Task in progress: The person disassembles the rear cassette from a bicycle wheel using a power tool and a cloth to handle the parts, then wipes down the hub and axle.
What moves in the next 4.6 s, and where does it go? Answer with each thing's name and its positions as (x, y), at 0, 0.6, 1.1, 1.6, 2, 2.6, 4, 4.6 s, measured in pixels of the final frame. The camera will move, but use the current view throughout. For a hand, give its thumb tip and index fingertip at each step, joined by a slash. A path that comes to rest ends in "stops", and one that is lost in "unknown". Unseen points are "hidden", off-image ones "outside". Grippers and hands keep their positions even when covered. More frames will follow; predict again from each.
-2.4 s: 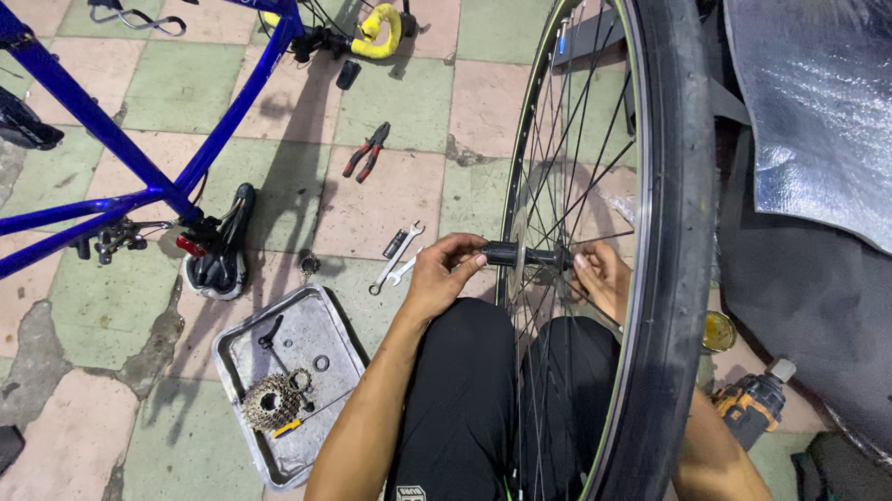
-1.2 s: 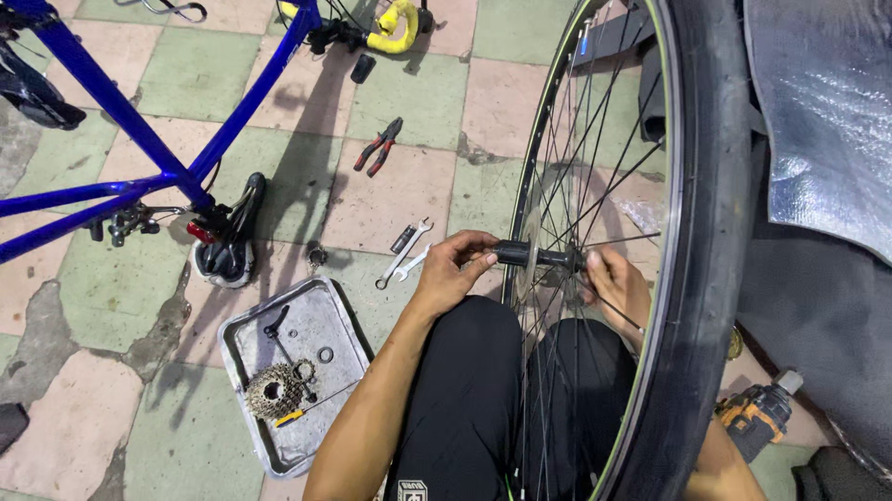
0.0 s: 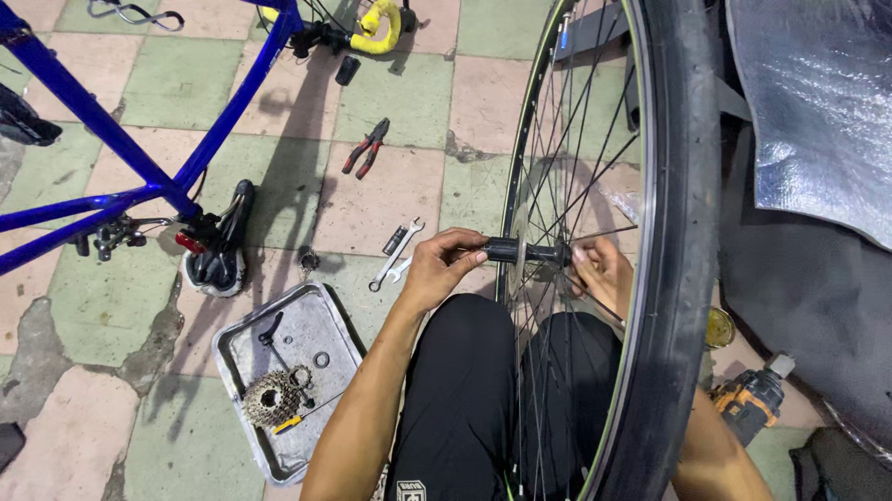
right hand: (578, 253)/(572, 257) (582, 250)/(578, 265) (581, 243)/(577, 271) (581, 251)/(574, 268) (579, 243)/(570, 267) (582, 258)/(579, 269) (576, 258)/(573, 270) (583, 248)/(580, 277)

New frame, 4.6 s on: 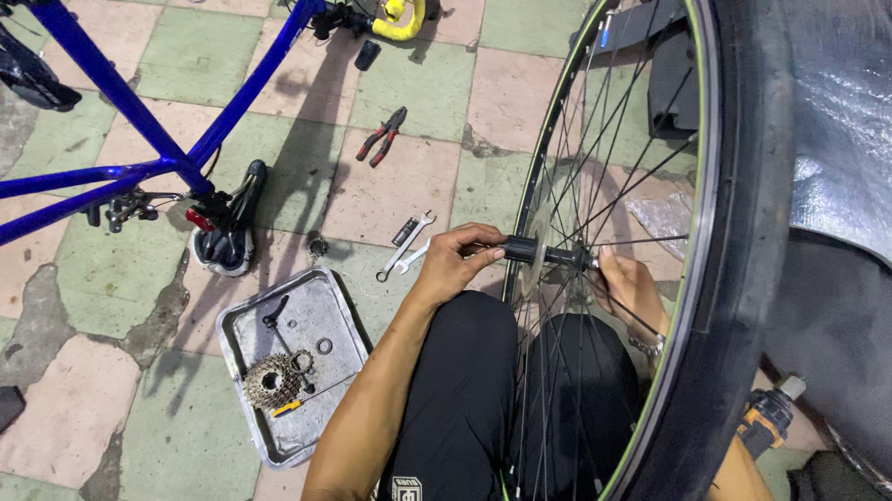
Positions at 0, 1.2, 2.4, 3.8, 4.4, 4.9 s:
right hand: (604, 253)/(598, 282) (605, 252)/(601, 283) (600, 260)/(602, 284) (591, 265)/(591, 259) (601, 251)/(599, 277) (607, 256)/(596, 271)

